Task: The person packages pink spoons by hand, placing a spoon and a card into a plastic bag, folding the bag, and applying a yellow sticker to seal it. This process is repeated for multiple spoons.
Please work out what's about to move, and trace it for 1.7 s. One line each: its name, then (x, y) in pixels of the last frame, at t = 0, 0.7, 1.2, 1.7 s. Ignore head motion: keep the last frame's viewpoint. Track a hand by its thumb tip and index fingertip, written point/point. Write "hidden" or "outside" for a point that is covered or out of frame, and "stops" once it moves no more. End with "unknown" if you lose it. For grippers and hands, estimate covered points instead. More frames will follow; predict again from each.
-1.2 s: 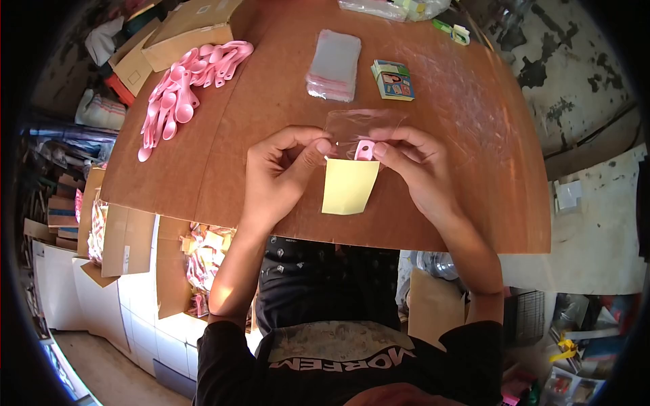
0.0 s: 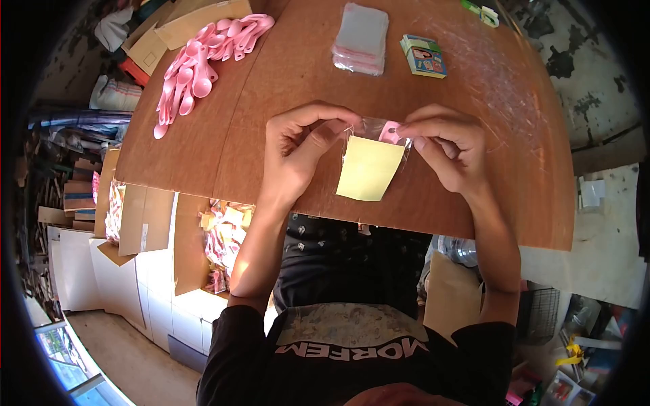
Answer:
clear plastic bag with yellow card and pink spoon: (371, 162) (367, 155) (252, 235) hidden
left hand: (340, 125)/(354, 117) (368, 154)/(362, 144) (248, 235)/(244, 228) (280, 276)/(294, 250)
right hand: (419, 137)/(403, 134) (400, 156)/(402, 111) (381, 140)/(372, 119) (359, 44)/(366, 45)

